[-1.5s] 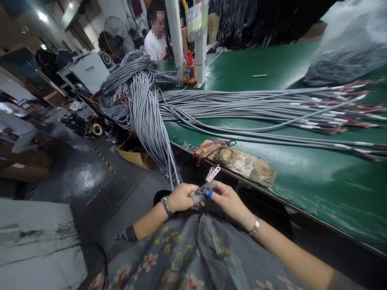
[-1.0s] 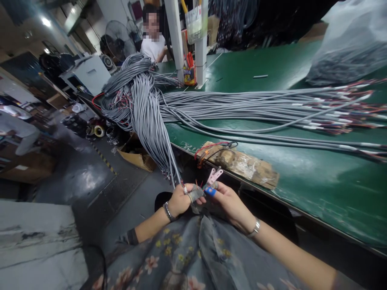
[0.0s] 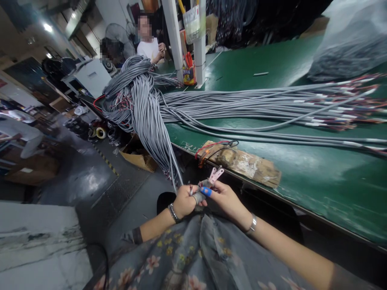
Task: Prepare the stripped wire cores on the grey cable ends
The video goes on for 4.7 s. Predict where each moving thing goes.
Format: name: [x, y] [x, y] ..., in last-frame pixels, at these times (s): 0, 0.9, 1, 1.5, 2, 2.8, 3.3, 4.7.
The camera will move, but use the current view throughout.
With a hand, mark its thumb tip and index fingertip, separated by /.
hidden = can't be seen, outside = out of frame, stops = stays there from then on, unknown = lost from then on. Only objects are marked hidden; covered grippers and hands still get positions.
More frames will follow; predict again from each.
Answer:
grey cable ends with coloured wire cores: [195, 192] [193, 191] [193, 191] [192, 189] [192, 188] [193, 189] [201, 186] [200, 189]
left hand: [208, 194]/[205, 203] [207, 190]/[205, 201] [206, 189]/[205, 200] [204, 185]/[204, 196] [202, 183]/[203, 192] [202, 188]/[201, 196] [214, 190]/[212, 197] [215, 191]/[213, 199]
right hand: [201, 189]/[200, 189] [202, 185]/[203, 188] [204, 186]/[205, 188] [205, 186]/[209, 190] [205, 186]/[208, 189] [225, 172]/[218, 181] [223, 169]/[211, 174] [219, 167]/[210, 172]

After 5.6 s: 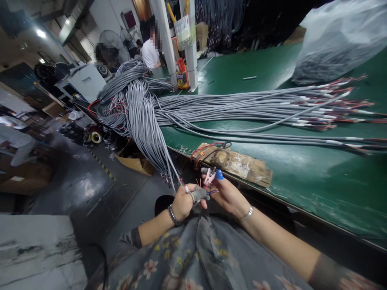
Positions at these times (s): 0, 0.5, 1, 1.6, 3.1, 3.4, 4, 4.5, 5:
left hand: [206, 190]/[207, 200] [204, 194]/[204, 205] [204, 189]/[205, 199] [202, 191]/[203, 202] [202, 185]/[203, 194] [202, 186]/[202, 195] [201, 189]/[202, 201] [204, 196]/[204, 208] [202, 191]/[203, 204]
right hand: [212, 171]/[205, 173] [218, 170]/[207, 175] [215, 172]/[206, 174] [216, 172]/[208, 173] [213, 170]/[206, 172] [214, 169]/[206, 172] [219, 171]/[208, 175] [204, 192]/[205, 193] [206, 195]/[206, 192]

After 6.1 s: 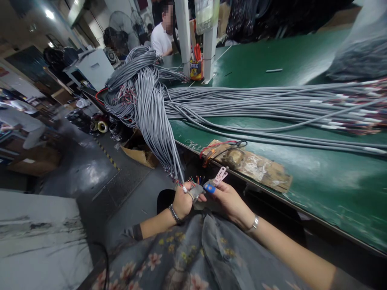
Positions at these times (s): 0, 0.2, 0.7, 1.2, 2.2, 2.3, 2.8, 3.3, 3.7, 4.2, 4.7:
grey cable ends with coloured wire cores: [192, 188] [193, 190] [196, 191] [196, 191] [200, 185] [200, 185] [199, 193] [201, 189] [200, 192] [201, 188] [200, 194]
left hand: [202, 185]/[203, 193] [205, 187]/[204, 195] [208, 188]/[206, 199] [208, 189]/[206, 199] [214, 188]/[212, 195] [215, 189]/[213, 196] [215, 197]/[212, 205] [213, 190]/[214, 199] [214, 192]/[213, 202] [214, 188]/[215, 195] [213, 192]/[211, 201]
right hand: [206, 186]/[207, 189] [207, 187]/[207, 188] [206, 184]/[205, 186] [205, 181]/[207, 184] [231, 167]/[213, 172] [229, 168]/[214, 171] [228, 169]/[215, 175] [228, 168]/[212, 172] [235, 168]/[217, 171] [227, 170]/[213, 172] [232, 168]/[217, 173]

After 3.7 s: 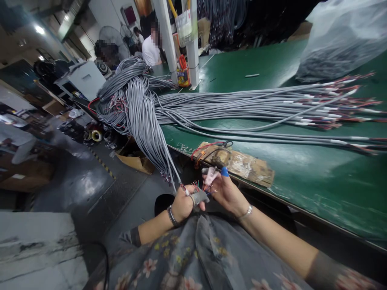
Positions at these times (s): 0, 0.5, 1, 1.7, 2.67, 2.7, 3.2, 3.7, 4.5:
left hand: [206, 192]/[206, 203] [206, 188]/[208, 196] [205, 192]/[205, 202] [205, 188]/[205, 197] [204, 190]/[203, 198] [204, 190]/[203, 199] [200, 189]/[200, 198] [204, 188]/[203, 194] [205, 189]/[205, 197]
right hand: [223, 168]/[208, 172] [216, 170]/[205, 174] [221, 168]/[208, 174] [214, 169]/[208, 173] [207, 189]/[206, 191] [205, 190]/[206, 192] [204, 191]/[208, 194] [216, 172]/[211, 181] [217, 167]/[209, 172]

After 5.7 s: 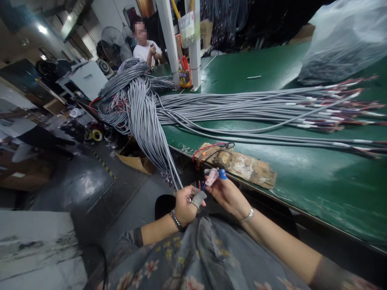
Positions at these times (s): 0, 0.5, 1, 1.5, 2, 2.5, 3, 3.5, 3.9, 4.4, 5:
grey cable ends with coloured wire cores: [195, 194] [192, 196] [199, 205] [202, 202] [204, 200] [197, 198] [199, 200] [193, 196] [198, 199] [197, 197] [201, 193]
left hand: [205, 191]/[203, 199] [203, 191]/[204, 195] [208, 209]/[210, 207] [210, 206]/[212, 206] [214, 200]/[209, 209] [208, 198]/[203, 202] [211, 202]/[203, 207] [202, 193]/[199, 198] [210, 199]/[202, 205] [206, 197]/[199, 204] [209, 194]/[205, 198]
right hand: [219, 170]/[210, 172] [218, 179]/[211, 184] [208, 211]/[208, 208] [208, 203]/[210, 202] [209, 194]/[212, 196] [202, 198]/[205, 194] [204, 197]/[209, 199] [205, 200]/[211, 203] [204, 192]/[204, 194] [215, 183]/[221, 191] [217, 173]/[212, 184]

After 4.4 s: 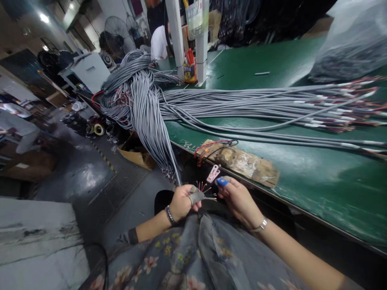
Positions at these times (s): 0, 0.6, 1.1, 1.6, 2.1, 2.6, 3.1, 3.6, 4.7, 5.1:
left hand: [207, 192]/[200, 199] [210, 189]/[205, 193] [211, 190]/[206, 194] [212, 192]/[204, 198] [214, 189]/[206, 194] [212, 192]/[204, 198] [212, 187]/[204, 195] [212, 191]/[203, 198] [211, 187]/[205, 192] [211, 186]/[205, 192]
right hand: [216, 179]/[222, 188] [219, 169]/[213, 180] [220, 166]/[210, 176] [218, 170]/[210, 173] [220, 166]/[211, 176] [224, 167]/[211, 174] [223, 168]/[212, 177] [225, 165]/[212, 172] [219, 166]/[211, 173] [223, 166]/[209, 174]

